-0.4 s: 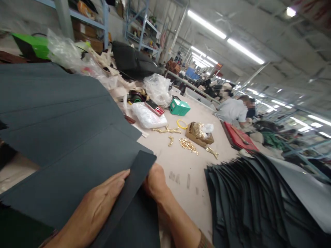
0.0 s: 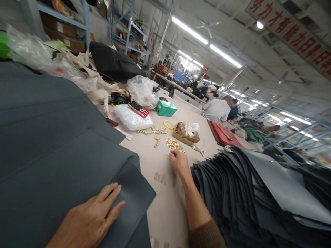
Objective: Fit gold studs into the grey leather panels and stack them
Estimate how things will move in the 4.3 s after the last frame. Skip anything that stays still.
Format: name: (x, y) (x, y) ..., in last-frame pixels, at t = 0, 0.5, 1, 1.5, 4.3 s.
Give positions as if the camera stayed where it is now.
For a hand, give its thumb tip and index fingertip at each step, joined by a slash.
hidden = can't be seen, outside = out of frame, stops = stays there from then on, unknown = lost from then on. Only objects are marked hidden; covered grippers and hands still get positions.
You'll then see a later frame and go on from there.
grey leather panel: (127, 203) (126, 207) (111, 239) (111, 243) hidden
left hand: (120, 204)/(122, 187) (118, 204)/(121, 189) (116, 209)/(121, 195) (114, 210)/(119, 200) (95, 188)/(118, 183)
right hand: (170, 154)/(168, 153) (177, 150)/(179, 153) (130, 179)/(130, 182) (118, 188)/(114, 193) unknown

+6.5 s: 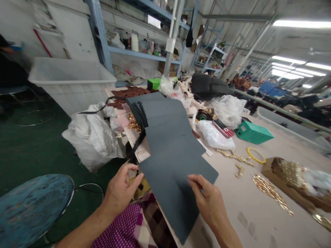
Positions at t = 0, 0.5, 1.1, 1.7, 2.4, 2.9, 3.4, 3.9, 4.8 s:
grey leather panel: (176, 187) (188, 186) (205, 196) (219, 237) (222, 247) outside outside outside outside
gold stud: hidden hidden hidden hidden hidden hidden (214, 224) (216, 226) (207, 227)
left hand: (147, 176)/(143, 172) (156, 197)/(160, 187) (162, 193)/(160, 189) (168, 211)/(165, 226) (185, 214)/(179, 201) (190, 211)/(181, 196) (218, 231)/(207, 228) (205, 209)/(194, 221) (202, 211)/(193, 224)

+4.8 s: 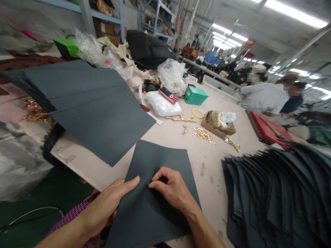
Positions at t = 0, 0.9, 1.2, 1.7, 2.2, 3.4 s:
grey leather panel: (154, 196) (164, 181) (164, 181) (162, 182) (164, 181) (161, 187)
left hand: (140, 175)/(137, 189) (139, 186)/(150, 168) unknown
right hand: (150, 184)/(154, 185) (179, 149)/(176, 149) (203, 139)/(201, 139) (203, 137)/(204, 138) (204, 138)/(206, 139) (148, 169)/(146, 173)

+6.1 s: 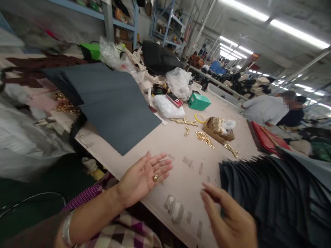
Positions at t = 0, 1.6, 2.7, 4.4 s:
grey leather panel: (120, 118) (120, 118) (120, 118) (148, 182)
left hand: (151, 151)/(167, 156) (105, 151)/(127, 140) (105, 144)/(118, 141) (131, 219)/(125, 228)

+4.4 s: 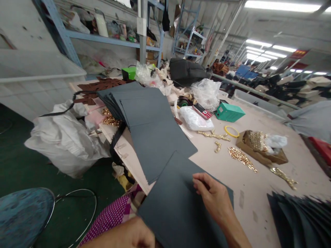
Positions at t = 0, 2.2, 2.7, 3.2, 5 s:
grey leather panel: (181, 205) (204, 184) hidden hidden (201, 183)
left hand: outside (170, 191)/(185, 179) unknown
right hand: (195, 177)/(192, 176) (209, 169)/(205, 166) (235, 155)/(234, 157) (236, 151)/(238, 157) (207, 174)/(217, 160)

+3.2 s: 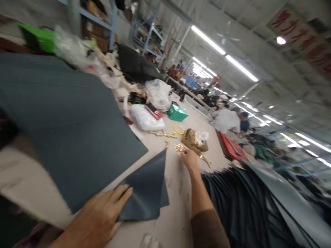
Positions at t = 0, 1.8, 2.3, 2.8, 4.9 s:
grey leather panel: hidden (134, 192) (220, 185) outside hidden
grey leather panel: (85, 155) (85, 155) (85, 155) (85, 155) (112, 214)
gold stud: hidden (121, 187) (224, 180) hidden hidden
right hand: (176, 149)/(177, 154) (148, 179)/(159, 162) (265, 183)/(267, 156) outside (144, 166)/(142, 165)

